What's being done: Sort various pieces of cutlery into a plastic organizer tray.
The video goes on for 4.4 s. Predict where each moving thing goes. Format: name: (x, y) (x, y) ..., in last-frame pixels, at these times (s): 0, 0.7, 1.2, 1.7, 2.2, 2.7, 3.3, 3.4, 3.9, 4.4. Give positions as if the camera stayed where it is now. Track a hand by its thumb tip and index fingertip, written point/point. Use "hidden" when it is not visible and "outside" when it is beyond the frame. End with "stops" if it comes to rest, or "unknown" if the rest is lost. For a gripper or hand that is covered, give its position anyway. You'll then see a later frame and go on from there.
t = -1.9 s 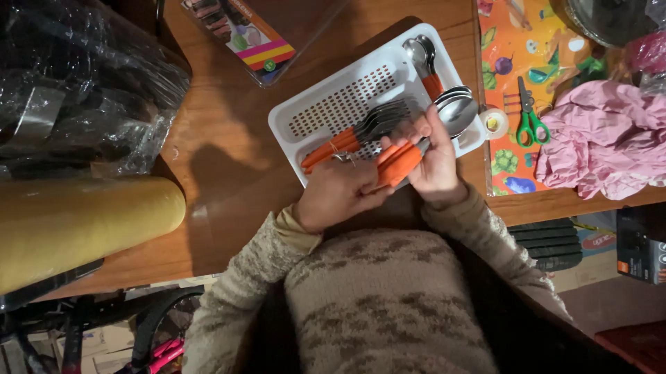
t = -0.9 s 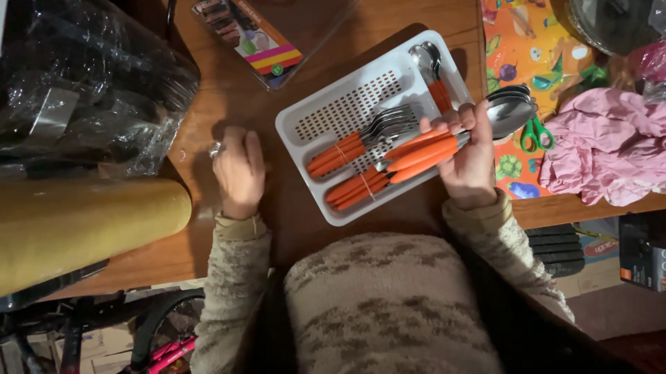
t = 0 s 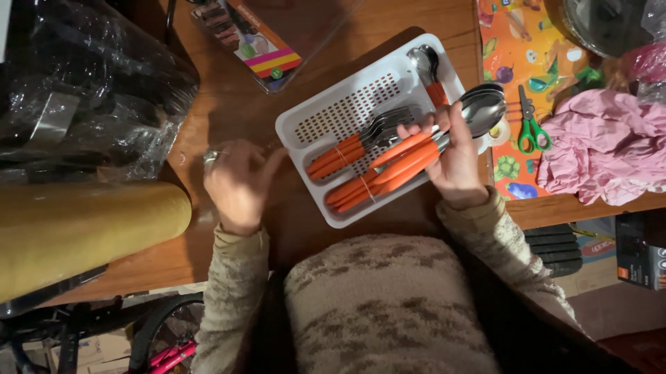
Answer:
white plastic cutlery tray: (378, 128) (378, 128) (378, 128) (391, 129) (301, 47) (277, 45) stops
bunch of orange-handled spoons: (440, 139) (377, 162) (279, 104) (301, 130) (229, 128) (217, 149) (359, 155) (357, 155) (354, 155) (351, 159)
left hand: (280, 150)/(260, 155) (388, 182)/(391, 188) (290, 120)/(278, 103) (312, 151)/(298, 135) (250, 137)/(243, 134) (243, 155)/(232, 150) (369, 169)/(369, 161) (368, 169)/(367, 163) (365, 173)/(364, 165) (362, 172)/(364, 166)
right hand: (463, 107)/(445, 129) (396, 153)/(388, 142) (442, 178)/(463, 171) (431, 171)/(436, 161) (365, 49)/(370, 40) (399, 94)/(406, 57) (484, 124)/(488, 91) (488, 104)/(491, 72) (459, 140)/(460, 129) (459, 137)/(462, 131)

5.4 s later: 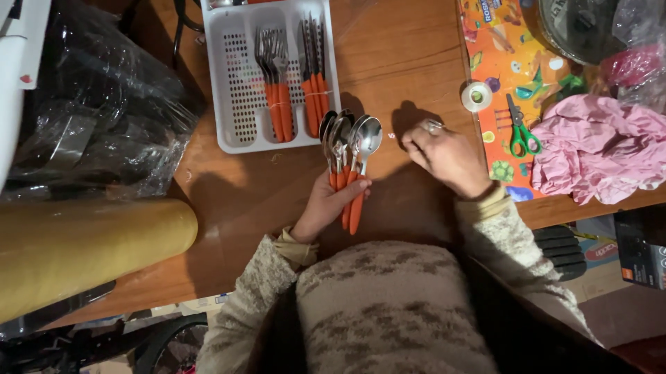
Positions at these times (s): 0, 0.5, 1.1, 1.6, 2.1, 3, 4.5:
bunch of orange-handled spoons: (349, 170) (349, 172) (348, 172) (348, 172) (349, 170) (351, 171) (364, 173)
crumpled pink cloth: (601, 148) (601, 148) (601, 148) (601, 148) (601, 148) (601, 148) (580, 155)
left hand: (361, 183)/(362, 177) (361, 185)/(361, 177) (361, 186)/(363, 180) (361, 185)/(362, 177) (361, 185)/(362, 178) (361, 183)/(365, 177) (374, 177)/(365, 165)
right hand: (407, 144)/(410, 139) (396, 144)/(397, 136) (403, 145)/(399, 136) (388, 149)/(390, 143) (486, 85)/(485, 77) (546, 95)/(580, 57) (658, 155)/(625, 156)

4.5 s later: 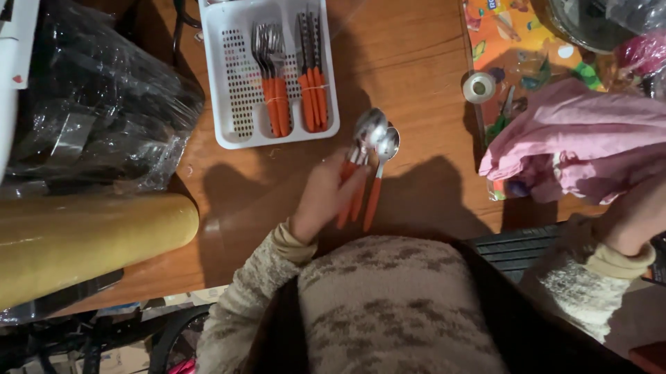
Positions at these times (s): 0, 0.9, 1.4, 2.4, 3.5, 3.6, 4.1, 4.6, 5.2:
bunch of orange-handled spoons: (357, 166) (368, 168) (362, 156) (362, 156) (362, 156) (362, 156) (362, 156) (361, 153) (356, 155)
orange-handled spoon: (379, 177) (379, 177) (379, 177) (422, 167) (421, 162) (421, 163) (420, 163) (416, 169) (416, 169)
crumpled pink cloth: (583, 142) (524, 126) (522, 122) (491, 118) (487, 114) (487, 118) (508, 108) (519, 115) (517, 116)
left hand: (366, 169)/(358, 158) (392, 195)/(390, 176) (397, 186)/(394, 170) (416, 205)/(420, 194) (421, 224)/(427, 182) (420, 224)/(425, 185) (416, 222)/(423, 190) (398, 214)/(406, 180) (379, 198)/(387, 176)
right hand: (665, 139)/(631, 142) (499, 145)/(531, 126) (479, 153)/(534, 124) (426, 141)/(433, 126) (428, 138)/(429, 133) (425, 146)/(425, 141) (456, 112)/(463, 113) (462, 115)/(466, 115) (458, 117)/(463, 116)

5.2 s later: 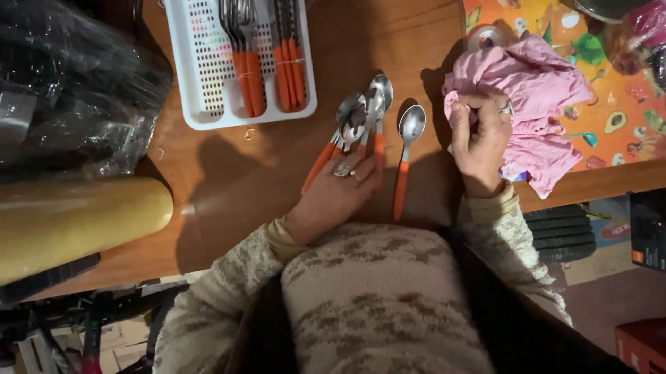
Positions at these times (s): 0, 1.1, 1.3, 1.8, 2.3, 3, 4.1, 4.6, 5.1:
bunch of orange-handled spoons: (346, 143) (326, 149) stops
orange-handled spoon: (405, 160) (405, 160) (405, 160) (405, 160) (386, 157) hidden (356, 131) stops
orange-handled spoon: (379, 129) (391, 141) (383, 148) (422, 165) (416, 155) (409, 142) (409, 130) stops
crumpled pink cloth: (520, 108) (523, 106) (524, 107) (530, 99) (541, 116) (534, 103) (515, 97) (523, 93) (523, 95)
left hand: (369, 189)/(377, 167) (396, 201)/(393, 162) (380, 171)/(380, 162) (408, 197)/(415, 176) (399, 188)/(400, 167) (405, 169)/(411, 144) (411, 156)/(416, 135) (409, 160)/(417, 138) (406, 159)/(417, 134)
right hand: (457, 104)/(462, 103) (446, 110)/(451, 106) (445, 111)/(450, 105) (464, 103)/(467, 94) (469, 95)/(479, 95) (438, 109)/(438, 98) (423, 114)/(420, 106) (428, 105)/(430, 100) (435, 100)/(444, 106)

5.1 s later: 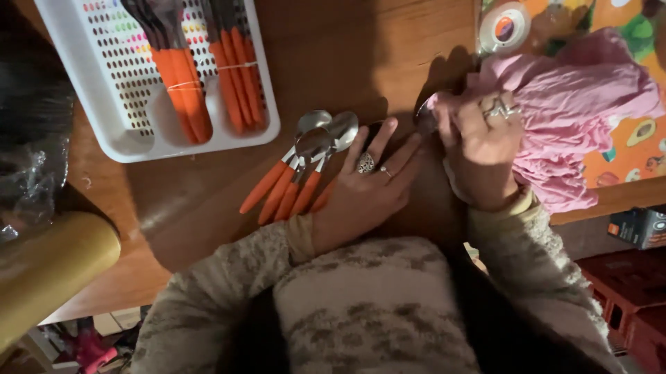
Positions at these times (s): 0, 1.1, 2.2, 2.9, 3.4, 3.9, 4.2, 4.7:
orange-handled spoon: (409, 151) (416, 128) (432, 48) stops
orange-handled spoon: hidden hidden (293, 183) (282, 174) (353, 184) (388, 185) (397, 171) (414, 166)
crumpled pink cloth: (557, 117) (579, 125) (570, 128) (571, 130) (574, 131) (571, 136) (570, 133) (566, 131)
left hand: (403, 181)/(417, 156) (410, 168)/(425, 133) (301, 204)/(313, 180) (290, 184)/(285, 178) (356, 201)/(367, 187) (379, 220)/(390, 189) (377, 228)/(398, 183) (398, 217)/(418, 169)
right hand: (442, 109)/(453, 120) (483, 100)/(489, 95) (480, 104)/(483, 101) (481, 105)/(485, 102) (475, 103)/(479, 99) (473, 104)/(478, 100) (466, 109)/(472, 108) (443, 117)/(443, 110)

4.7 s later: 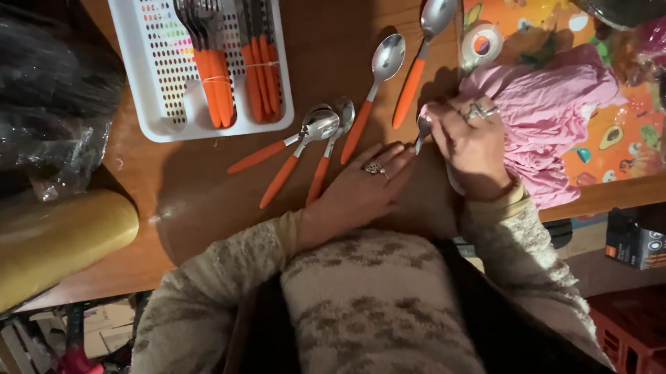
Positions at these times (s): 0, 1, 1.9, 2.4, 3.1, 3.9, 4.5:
crumpled pink cloth: (536, 121) (529, 118) (544, 120) (559, 121) (555, 122) (538, 121) (536, 118)
left hand: (395, 210)/(412, 162) (394, 217)/(412, 160) (396, 206)/(412, 162) (383, 183)/(397, 162) (396, 190)/(406, 160) (388, 180)/(409, 156) (393, 185)/(409, 157)
right hand: (432, 114)/(432, 106) (428, 132)/(433, 127) (441, 113)/(445, 109) (472, 97)/(477, 89) (457, 103)/(463, 98) (433, 133)/(433, 127) (427, 137)/(428, 130)

